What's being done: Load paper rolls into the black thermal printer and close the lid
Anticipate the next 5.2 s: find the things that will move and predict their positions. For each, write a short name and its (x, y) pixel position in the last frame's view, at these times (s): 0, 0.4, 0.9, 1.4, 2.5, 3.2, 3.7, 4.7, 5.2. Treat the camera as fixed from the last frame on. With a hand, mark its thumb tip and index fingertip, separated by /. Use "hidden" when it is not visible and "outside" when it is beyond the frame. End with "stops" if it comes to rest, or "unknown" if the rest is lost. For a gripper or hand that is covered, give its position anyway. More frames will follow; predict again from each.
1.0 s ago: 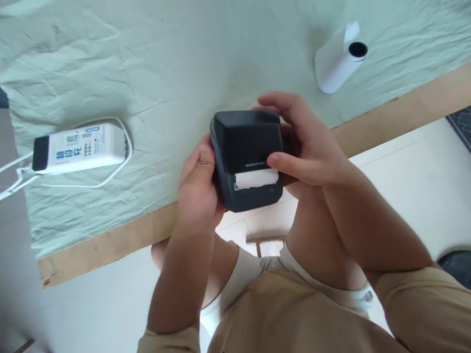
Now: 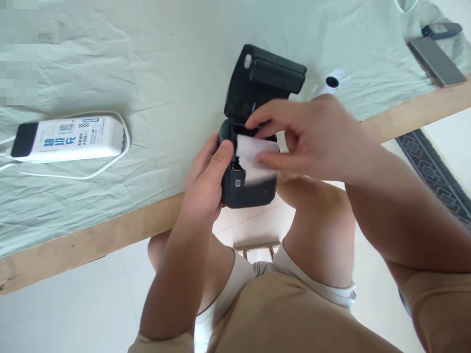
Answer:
thick white paper roll with small core: (256, 153) (316, 109) (291, 109) stops
thin white paper roll with wide black core: (326, 86) (326, 86) (326, 86) (318, 113) (319, 122) (255, 132) (247, 150) hidden hidden
right hand: (263, 155)/(246, 132) (289, 121)/(302, 110) (320, 92)/(335, 65) (303, 129)/(320, 87) (305, 133)/(309, 106) (264, 145)/(262, 142) (253, 168)/(253, 171) unknown

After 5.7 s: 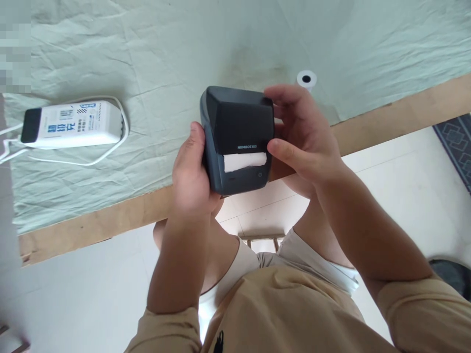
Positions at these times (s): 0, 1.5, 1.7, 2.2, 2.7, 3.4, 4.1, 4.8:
thick white paper roll with small core: (305, 82) (305, 82) (305, 82) (305, 82) (291, 97) (259, 107) (235, 135) hidden
thin white paper roll with wide black core: hidden (387, 66) (381, 83) (344, 79) stops
left hand: (183, 110)/(229, 128) (203, 113)/(234, 126) (203, 118)/(231, 125) (207, 120)/(230, 128) (205, 112)/(229, 130) (206, 118)/(227, 132) (247, 151)/(221, 113) (249, 156)/(218, 108)
right hand: (257, 144)/(262, 95) (386, 55)/(330, 42) (345, 87)/(346, 84) (331, 94)/(345, 51) (284, 114)/(284, 65) (263, 129)/(260, 100) (254, 177)/(242, 171) (257, 132)/(245, 85)

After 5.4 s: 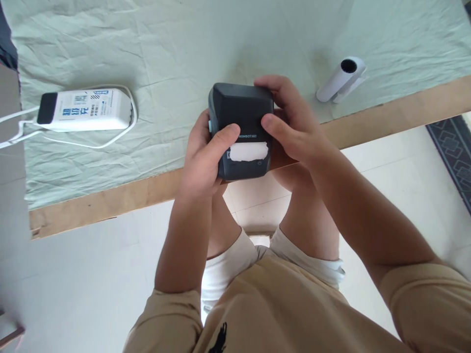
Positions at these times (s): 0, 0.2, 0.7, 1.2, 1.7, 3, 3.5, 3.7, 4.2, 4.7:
black thermal printer: (241, 131) (242, 132) (242, 130) (245, 126) (247, 126) (238, 118) (237, 117) (240, 121) (244, 123) (239, 121)
thick white paper roll with small core: hidden hidden hidden hidden hidden hidden (242, 116) (242, 116) (246, 124) (309, 81)
left hand: (238, 118)/(236, 114) (236, 121)/(237, 114) (236, 120)/(238, 112) (246, 111)/(240, 112) (252, 108)/(244, 112) (212, 99)/(229, 111) (212, 104)/(228, 107) (222, 106)/(234, 107) (227, 107)/(237, 108) (222, 106)/(229, 109)
right hand: (258, 124)/(249, 90) (262, 118)/(248, 93) (259, 115)/(250, 94) (265, 113)/(250, 92) (260, 111)/(257, 94) (255, 137)/(251, 88) (271, 76)/(280, 65) (268, 70)/(279, 76) (260, 131)/(241, 112) (275, 105)/(286, 95)

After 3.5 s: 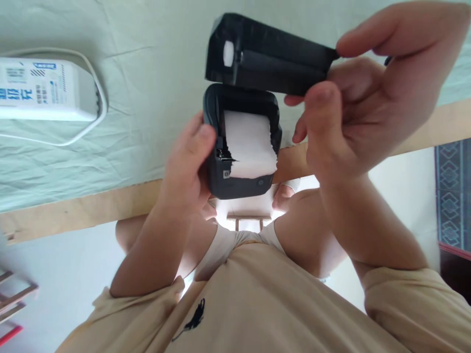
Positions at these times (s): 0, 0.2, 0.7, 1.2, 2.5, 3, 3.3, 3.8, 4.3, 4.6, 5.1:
black thermal printer: (242, 137) (246, 141) (250, 142) (244, 140) (246, 143) (246, 141) (246, 144) (242, 145) (244, 145) (247, 144) (246, 150)
thick white paper roll with small core: (248, 132) (248, 132) (252, 141) (343, 96) (306, 100) stops
thin white paper roll with wide black core: (373, 74) (373, 74) (373, 74) (373, 74) (351, 85) (352, 91) (319, 105) (249, 135) (248, 142) (250, 144) hidden
left hand: (209, 114)/(230, 117) (223, 124)/(238, 117) (230, 126)/(242, 116) (223, 126)/(231, 117) (227, 127)/(238, 121) (223, 127)/(238, 122) (228, 128)/(236, 117) (225, 128)/(234, 119) (244, 169)/(223, 103) (248, 180)/(224, 103) (249, 167)/(228, 116)
right hand: (296, 92)/(313, 78) (293, 76)/(306, 87) (268, 146)/(247, 121) (290, 115)/(306, 102) (335, 110)/(352, 63) (336, 114)/(356, 54) unknown

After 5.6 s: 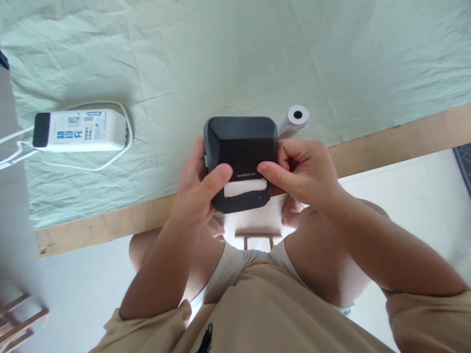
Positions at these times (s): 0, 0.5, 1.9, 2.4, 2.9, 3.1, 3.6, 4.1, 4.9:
thick white paper roll with small core: (294, 122) (294, 122) (294, 122) (294, 122) (294, 122) (293, 121) (295, 119) (248, 143) (244, 159)
thin white paper roll with wide black core: hidden hidden hidden (346, 90) (334, 93) stops
left hand: (228, 156)/(230, 137) (199, 136)/(216, 152) (222, 144)/(236, 145) (218, 148)/(236, 144) (218, 150)/(235, 142) (218, 148)/(234, 142) (215, 145)/(233, 139) (235, 154)/(236, 140) (249, 187)/(224, 132)
right hand: (252, 167)/(296, 174) (257, 182)/(290, 174) (370, 96)/(358, 72) (315, 99)/(335, 88) (322, 115)/(335, 75) (288, 135)/(291, 107) (293, 135)/(290, 104) (268, 142)/(258, 145) (282, 149)/(309, 72)

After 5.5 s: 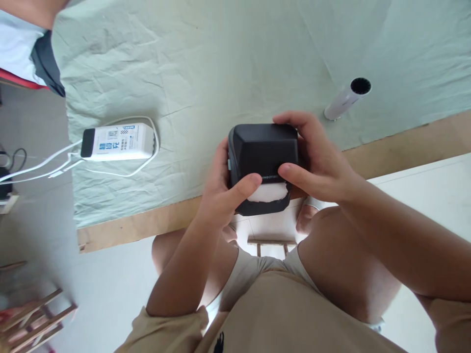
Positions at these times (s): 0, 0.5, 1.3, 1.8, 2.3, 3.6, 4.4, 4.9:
thick white paper roll with small core: (261, 162) (261, 162) (261, 162) (261, 162) (286, 158) (305, 125) stops
thin white paper roll with wide black core: (347, 99) (347, 99) (347, 99) (347, 99) (347, 99) (342, 103) (265, 156) (265, 160)
left hand: (262, 171)/(246, 140) (249, 156)/(246, 140) (226, 142)/(241, 143) (239, 147)/(255, 140) unknown
right hand: (272, 169)/(268, 123) (271, 168)/(264, 127) (269, 173)/(273, 137) (290, 146)/(302, 148) (284, 171)/(277, 142) (328, 119)/(333, 76) (283, 149)/(277, 164) (273, 181)/(272, 189)

